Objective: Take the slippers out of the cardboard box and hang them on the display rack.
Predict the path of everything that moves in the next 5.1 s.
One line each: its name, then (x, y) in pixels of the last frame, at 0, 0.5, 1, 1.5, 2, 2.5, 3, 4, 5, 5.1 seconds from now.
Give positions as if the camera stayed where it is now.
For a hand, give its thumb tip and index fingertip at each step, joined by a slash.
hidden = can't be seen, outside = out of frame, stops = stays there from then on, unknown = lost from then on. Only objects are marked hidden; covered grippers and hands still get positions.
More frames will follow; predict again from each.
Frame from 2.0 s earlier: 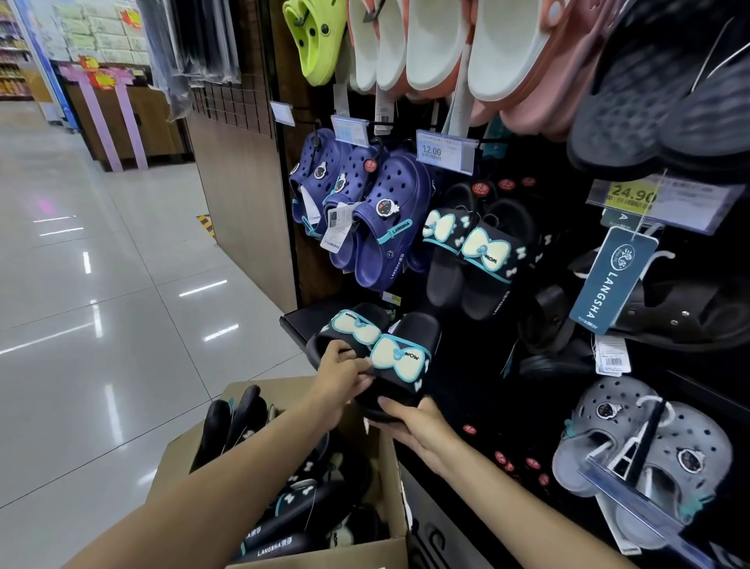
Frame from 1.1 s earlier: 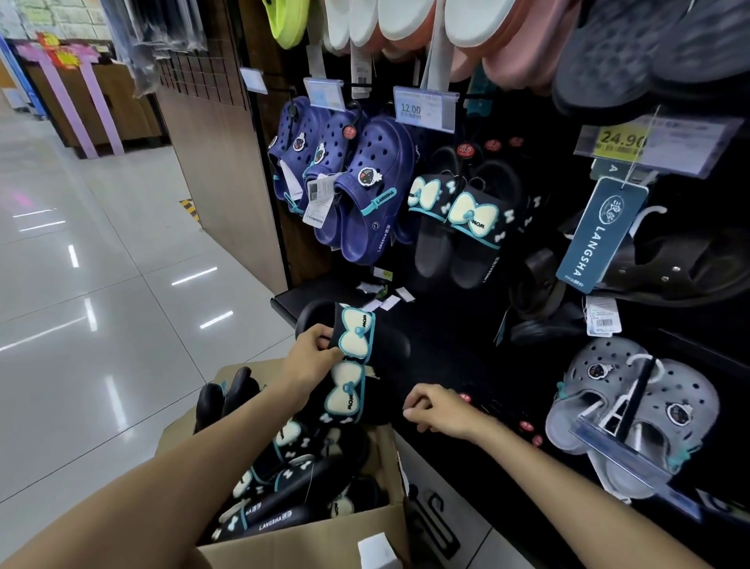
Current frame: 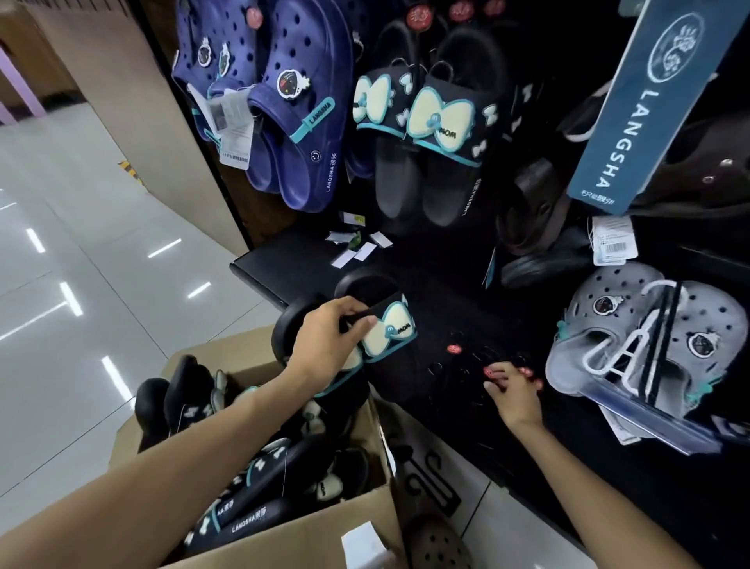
pair of black slippers with white bows: (357, 346) (352, 316) (364, 315) (348, 314) (328, 332) (294, 344) (280, 353) (293, 394) (294, 389) (295, 388)
black plastic hanger with red sticker: (492, 387) (487, 385) (491, 391) (495, 395) (507, 401) (460, 411) (343, 423) (289, 424) (290, 412) (286, 411)
left hand: (376, 317)/(369, 313) (360, 281)/(359, 281) (368, 283)/(367, 282) (349, 281)/(350, 281) (335, 292)/(333, 289) (300, 297)/(298, 293) (282, 292)/(283, 296) (301, 323)/(306, 315) (311, 324)/(300, 330) (310, 325)/(298, 331)
right hand: (486, 388)/(488, 373) (477, 384)/(489, 365) (488, 392)/(490, 374) (513, 381)/(519, 372) (528, 385)/(537, 372) (482, 388)/(459, 365) (369, 354)/(346, 339) (312, 342)/(297, 317) (329, 335)/(323, 298) (324, 344)/(321, 300)

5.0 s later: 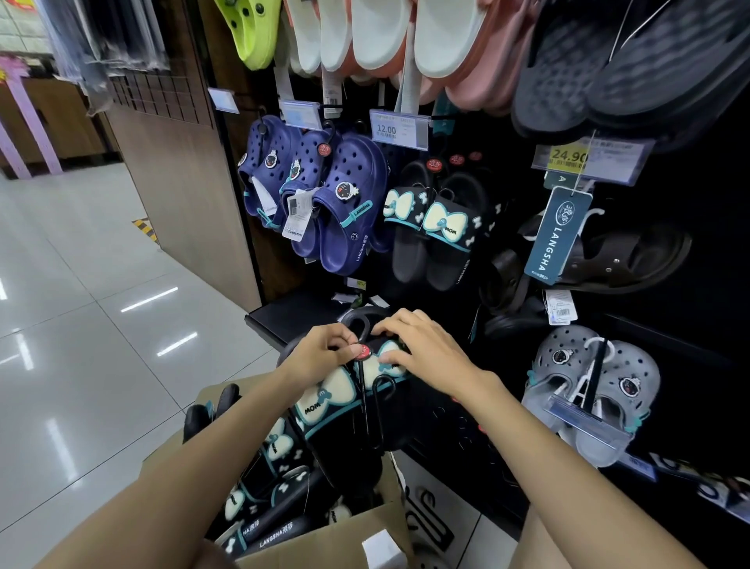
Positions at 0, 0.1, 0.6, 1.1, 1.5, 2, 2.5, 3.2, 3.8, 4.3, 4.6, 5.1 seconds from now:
pair of black slippers with white bows: (352, 393) (352, 392) (362, 374) (385, 359) (378, 366) (372, 360) (367, 376) (374, 388) (421, 383) (419, 385) (411, 360) (422, 289)
black plastic hanger with red sticker: (368, 393) (366, 392) (373, 377) (372, 370) (375, 374) (372, 367) (364, 354) (380, 363) (420, 361) (421, 356) (413, 333) (421, 256)
left hand: (365, 347)/(358, 351) (364, 348)/(357, 351) (366, 338)/(362, 341) (364, 330)/(356, 336) (370, 334)/(360, 335) (365, 321)/(358, 325) (357, 313)/(351, 317) (388, 332)/(382, 332) (412, 351)/(411, 325) (418, 328)/(419, 327) (413, 305)/(413, 303) (415, 227)/(413, 225)
right hand: (378, 355)/(372, 331) (375, 360)/(371, 332) (384, 358)/(394, 334) (411, 327)/(428, 315) (409, 325)/(416, 321) (403, 315)/(405, 316) (388, 342)/(389, 343) (388, 319)/(390, 323) (427, 307)/(429, 315) (430, 308)/(430, 308) (424, 309)/(431, 312) (431, 221)/(438, 227)

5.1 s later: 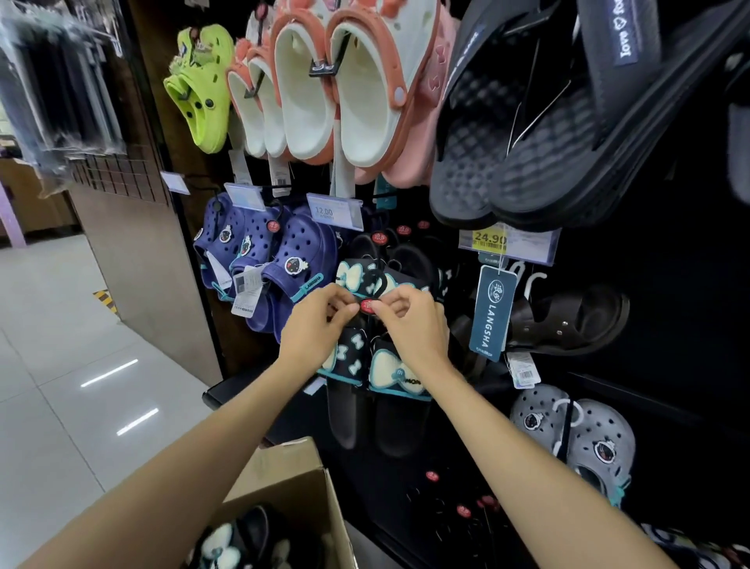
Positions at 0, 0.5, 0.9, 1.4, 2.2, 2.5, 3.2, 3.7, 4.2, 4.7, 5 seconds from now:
pair of black slippers with white bows: (369, 370) (371, 318) (373, 304) stops
pair of black slippers with white bows: (134, 556) (134, 556) (134, 556) (134, 556) (134, 556) (134, 556) (134, 556) (138, 549) (141, 547) (126, 554) (113, 544)
black plastic hanger with red sticker: (367, 334) (370, 269) (369, 256) (373, 266) stops
left hand: (357, 306)/(355, 303) (357, 288)/(351, 256) (357, 276)/(350, 246) (367, 291)/(356, 261) (351, 309)/(349, 266) (323, 331)/(326, 300) (179, 454)/(186, 439) (153, 527)/(145, 509) (175, 525)/(142, 524) (131, 539)/(126, 537) (117, 510)/(118, 506)
right hand: (371, 299)/(380, 305) (376, 235)/(383, 246) (372, 221)/(381, 232) (373, 234)/(382, 242) (388, 265)/(388, 251) (369, 304)/(365, 297) (267, 427)/(273, 427) (232, 502)/(238, 501) (226, 535)/(230, 536) (236, 530)/(236, 531) (239, 514)/(240, 517)

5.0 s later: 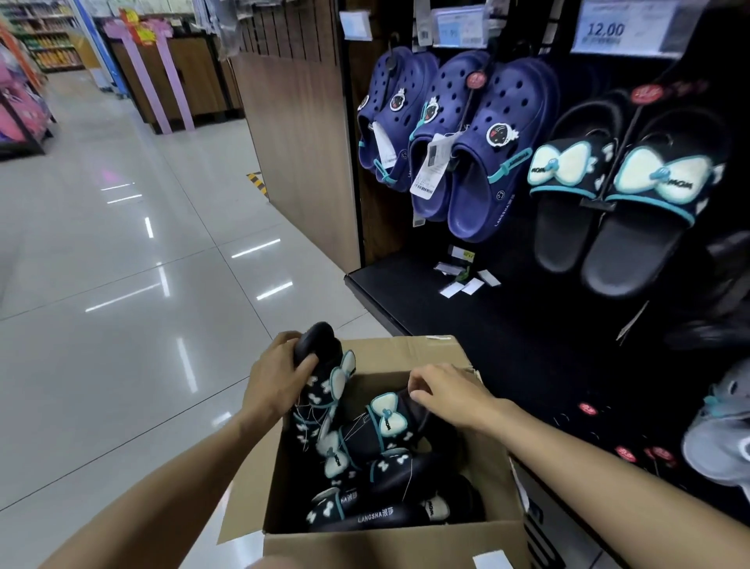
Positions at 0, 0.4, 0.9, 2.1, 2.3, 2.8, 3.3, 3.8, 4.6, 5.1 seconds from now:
pair of black slippers with white bows: (319, 381) (378, 350) (478, 362) (525, 323) (525, 321) (514, 317) (518, 321) (508, 337) (488, 402) (477, 412)
left hand: (313, 354)/(310, 351) (375, 304)/(372, 307) (474, 297)/(480, 316) (505, 280)/(507, 285) (499, 278)/(506, 286) (484, 269)/(489, 277) (447, 267)/(439, 262) (451, 288)/(447, 280) (452, 370)/(447, 361) (442, 387)/(430, 379)
right hand: (413, 389)/(411, 391) (463, 376)/(460, 374) (546, 400)/(554, 397) (577, 353)/(575, 372) (592, 350)/(580, 370) (596, 346)/(594, 365) (598, 354)/(626, 374) (586, 375)/(635, 383) (559, 453)/(549, 466) (555, 437)/(550, 476)

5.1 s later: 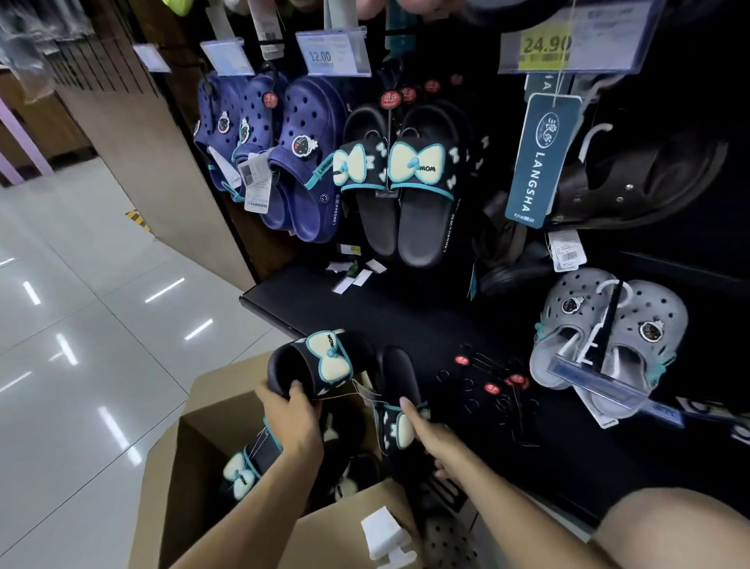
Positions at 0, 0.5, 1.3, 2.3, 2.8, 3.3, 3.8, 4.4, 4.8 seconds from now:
pair of black slippers with white bows: (361, 393) (356, 398) (375, 395) (404, 327) (371, 334) (398, 338) (403, 349) (415, 362) (415, 362)
left hand: (297, 383)/(284, 379) (311, 403)/(291, 400) (344, 401)/(334, 390) (385, 321)/(380, 326) (376, 308)/(361, 319) (408, 314)/(387, 310) (417, 338)/(402, 332) (426, 353)/(416, 352) (424, 353)/(416, 350)
right hand: (405, 395)/(420, 428) (386, 411)/(418, 428) (388, 427)/(392, 382) (399, 343)/(397, 313) (394, 347)/(388, 332) (448, 409)/(441, 405) (447, 478)/(444, 476) (451, 492)/(454, 473) (469, 500)/(460, 481)

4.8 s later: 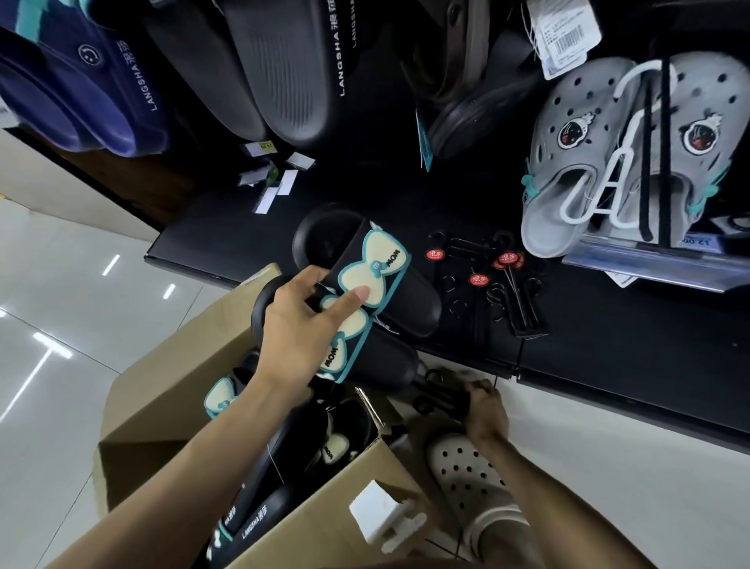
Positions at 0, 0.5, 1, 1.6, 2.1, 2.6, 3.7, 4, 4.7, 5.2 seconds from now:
pair of black slippers with white bows: (355, 303) (322, 272) (292, 278) (268, 321) (81, 365) (82, 361) (86, 342) (87, 341) (117, 339) (104, 349)
black plastic hanger with red sticker: (438, 394) (436, 402) (442, 408) (443, 405) (343, 271) (29, 266) outside (18, 300) (141, 303) (103, 300)
left hand: (364, 285)/(353, 283) (337, 260)/(317, 255) (302, 257)/(285, 257) (293, 291)/(261, 277) (50, 309)/(65, 303) (6, 311)/(44, 315) outside/(28, 299) (5, 289)/(41, 297) (5, 299)/(59, 298) (25, 311)/(58, 296)
right hand: (476, 404)/(462, 386) (461, 416)/(466, 412) (463, 418)/(471, 416) (477, 419)/(486, 412) (397, 289)/(402, 280) (152, 274)/(149, 262) (109, 373)/(81, 332) (104, 346)/(108, 306) (235, 313)/(230, 313) (211, 311)/(220, 300)

